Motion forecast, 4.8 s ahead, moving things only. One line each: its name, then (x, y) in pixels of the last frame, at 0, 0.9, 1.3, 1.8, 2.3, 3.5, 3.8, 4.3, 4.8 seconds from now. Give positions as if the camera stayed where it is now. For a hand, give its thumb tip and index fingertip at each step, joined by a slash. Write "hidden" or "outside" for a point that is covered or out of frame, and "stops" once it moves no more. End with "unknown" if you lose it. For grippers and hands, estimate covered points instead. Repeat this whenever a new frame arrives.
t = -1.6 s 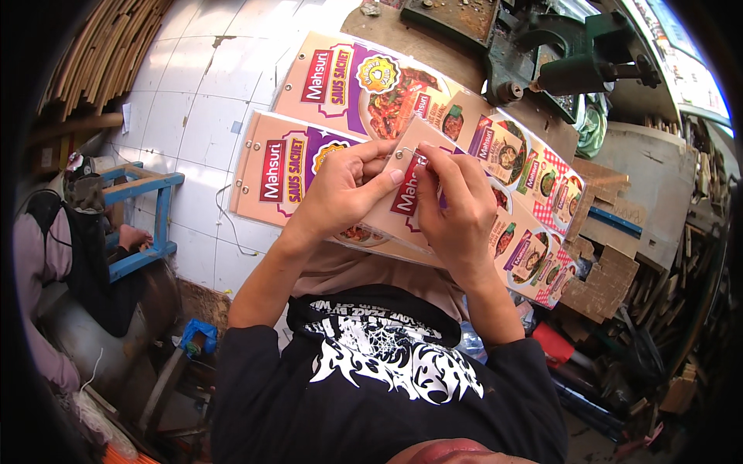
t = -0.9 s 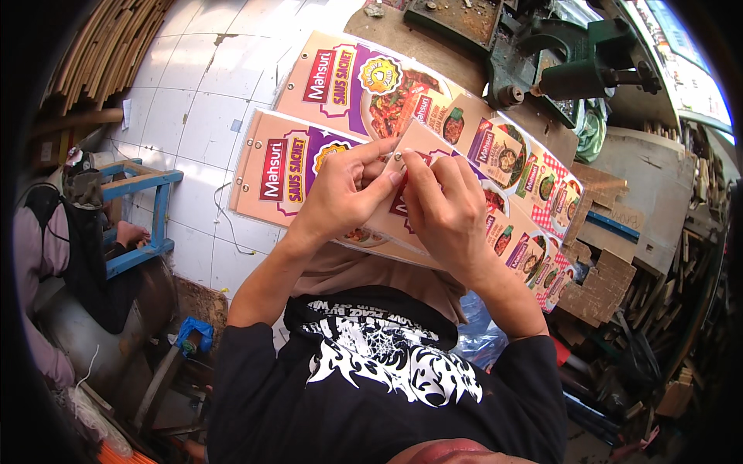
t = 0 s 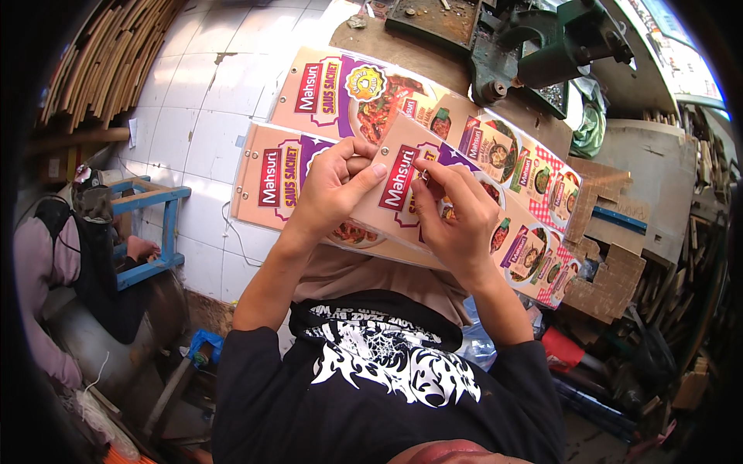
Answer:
Mahsuri sauce sachet display strip: (493, 220) (486, 193) (486, 189) (482, 188) (482, 189) (478, 211) (486, 217) (499, 205) (498, 200)
small bent metal hook tool: (418, 169) (397, 168) (397, 166) hidden hidden hidden hidden (435, 215) (427, 207)
left hand: (380, 169)/(381, 155) (385, 181)/(397, 146) (387, 181)/(397, 154) (379, 182)/(394, 150) (380, 179)/(389, 149) (381, 185)/(382, 156) (389, 213)/(384, 178) (403, 249)/(397, 184) (407, 254)/(401, 186)
right hand: (420, 184)/(422, 162) (405, 183)/(405, 166) (407, 183)/(406, 164) (401, 190)/(402, 161) (397, 180)/(396, 161) (588, 285)/(591, 285) (563, 237)/(573, 229) (446, 229)/(464, 212) (437, 228)/(448, 215)

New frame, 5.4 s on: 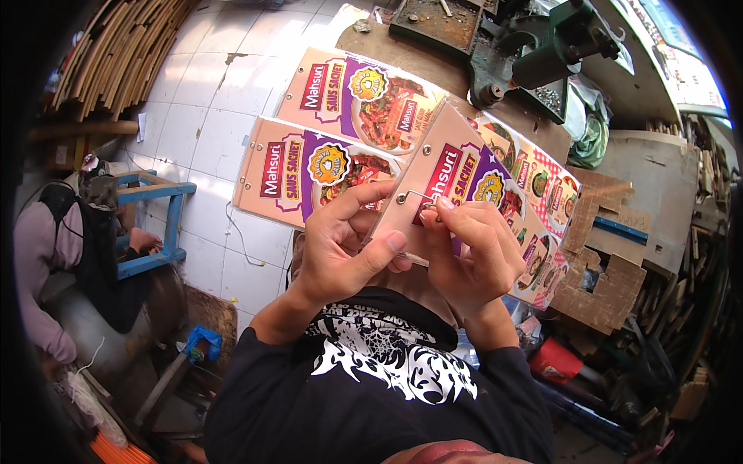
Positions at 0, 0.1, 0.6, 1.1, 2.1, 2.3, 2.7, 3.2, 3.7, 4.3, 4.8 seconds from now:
Mahsuri sauce sachet display strip: (490, 191) (490, 192) (485, 190) (486, 191) (488, 189) (487, 184) (484, 181) (484, 184) (486, 184) (483, 191) (441, 198)
small bent metal hook tool: (420, 196) (420, 195) (413, 197) (416, 195) (420, 189) (417, 184) (414, 179) (415, 177) (415, 176) (408, 169) hidden
left hand: (396, 237)/(397, 182) (395, 236)/(396, 183) (390, 234)/(387, 179) (387, 230)/(385, 191) (375, 232)/(388, 173) (369, 187)/(392, 167) (377, 184)/(391, 173) (380, 186)/(388, 176) (375, 180)/(383, 180) (369, 174)/(387, 149) (307, 159)/(322, 142)
right hand: (425, 218)/(441, 204) (427, 218)/(440, 206) (423, 223)/(430, 204) (423, 211)/(438, 203) (429, 208)/(437, 197) (428, 204)/(437, 194) (426, 199)/(435, 188) (424, 197)/(440, 187) (424, 196)/(442, 186) (416, 188)/(430, 175) (555, 257)/(582, 249)

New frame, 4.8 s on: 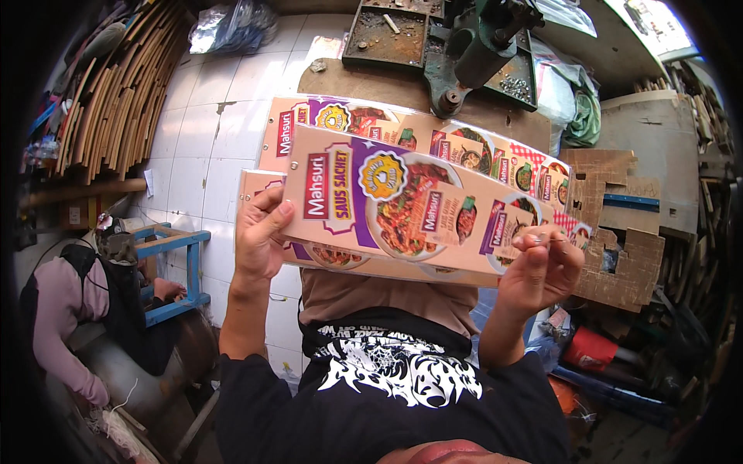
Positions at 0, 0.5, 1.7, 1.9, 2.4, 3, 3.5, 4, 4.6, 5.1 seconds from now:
Mahsuri sauce sachet display strip: (430, 212) (411, 146) (428, 151) (428, 151) (422, 152) stops
Mahsuri sauce sachet display strip: (389, 267) (389, 267) (389, 267) (389, 267) (389, 267) (389, 267) (389, 267) (409, 237) stops
left hand: (286, 203)/(298, 184) (250, 139)/(249, 122) outside outside/(292, 452) (270, 136)/(256, 127) (271, 140)/(262, 136) (272, 139)/(259, 133) (256, 194)/(256, 189) (256, 197)/(253, 193) (256, 204)/(242, 174)
right hand: (534, 252)/(562, 238) (584, 228)/(592, 222) (565, 224)/(568, 215) (567, 220)/(575, 211) (557, 204)/(569, 197) (559, 206)/(569, 196) (561, 203)/(571, 195) (549, 250)/(554, 238) (552, 244)/(557, 231) (553, 245)/(559, 233)

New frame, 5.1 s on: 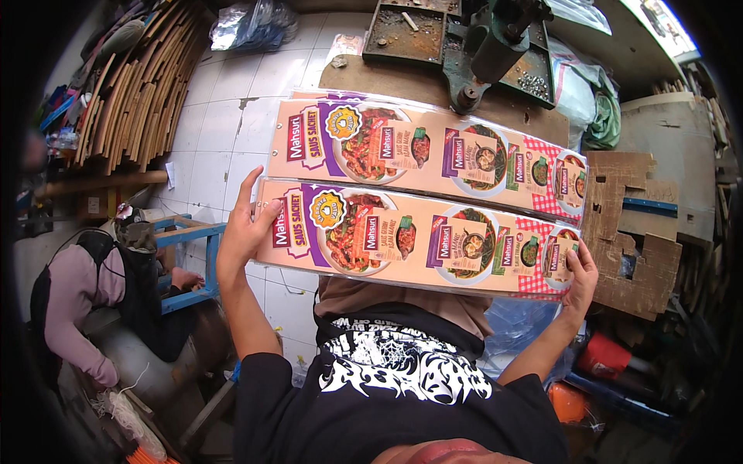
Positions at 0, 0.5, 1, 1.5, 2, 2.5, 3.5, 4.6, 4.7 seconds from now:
left hand: (277, 200)/(263, 171) (280, 197)/(270, 158) (280, 198)/(268, 160) (277, 195)/(262, 175) (280, 178)/(270, 159) (281, 177)/(273, 157) (259, 201)/(255, 195) (251, 203)/(251, 203) (249, 204)/(252, 205)
right hand: (571, 250)/(577, 238) (570, 251)/(575, 238) (569, 251)/(577, 237) (570, 249)/(575, 238) (583, 227)/(589, 214) (578, 225)/(587, 213) (570, 254)/(578, 247) (582, 259)/(588, 250) (583, 259)/(589, 250)

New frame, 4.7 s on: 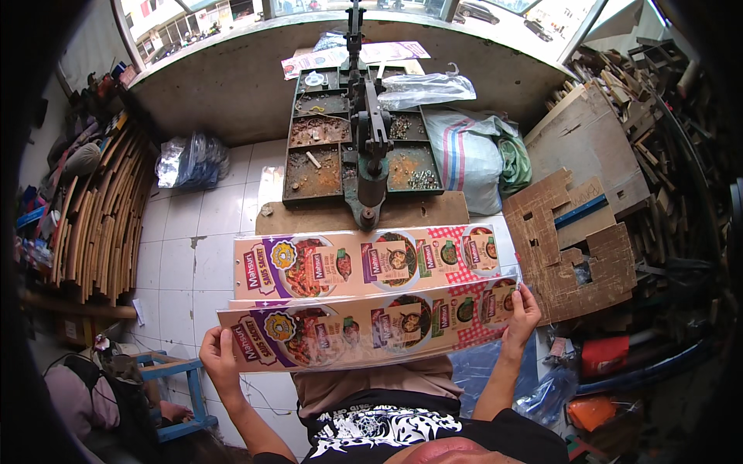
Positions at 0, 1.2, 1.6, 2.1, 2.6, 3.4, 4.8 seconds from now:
Mahsuri sauce sachet display strip: (367, 328) (405, 353) (400, 334) (387, 347) stops
left hand: (224, 331)/(226, 332) (298, 313)/(309, 305) (340, 285)/(350, 281) (341, 297)/(351, 284) (342, 295)/(351, 280) stops
right hand: (516, 293)/(520, 283) (506, 288)/(510, 283) (402, 292)/(405, 270) (359, 297)/(351, 282) (359, 296)/(351, 282) (355, 299)/(344, 286) (354, 296)/(345, 286)

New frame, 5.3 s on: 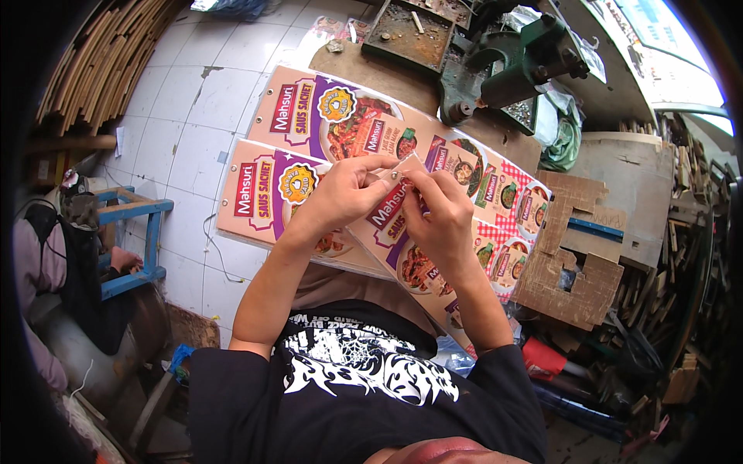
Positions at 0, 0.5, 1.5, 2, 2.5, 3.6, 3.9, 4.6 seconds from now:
left hand: (390, 185)/(399, 166) (393, 179)/(403, 173) (389, 186)/(403, 176) (394, 186)/(406, 170) (391, 183)/(402, 170) (390, 182)/(406, 173) (392, 182)/(405, 176) (385, 200)/(397, 166)
right hand: (412, 192)/(412, 176) (413, 192)/(409, 176) (413, 195)/(413, 180) (411, 195)/(412, 178) (408, 195)/(411, 177) (407, 194)/(410, 177) (402, 198)/(408, 182) (420, 185)/(428, 172)

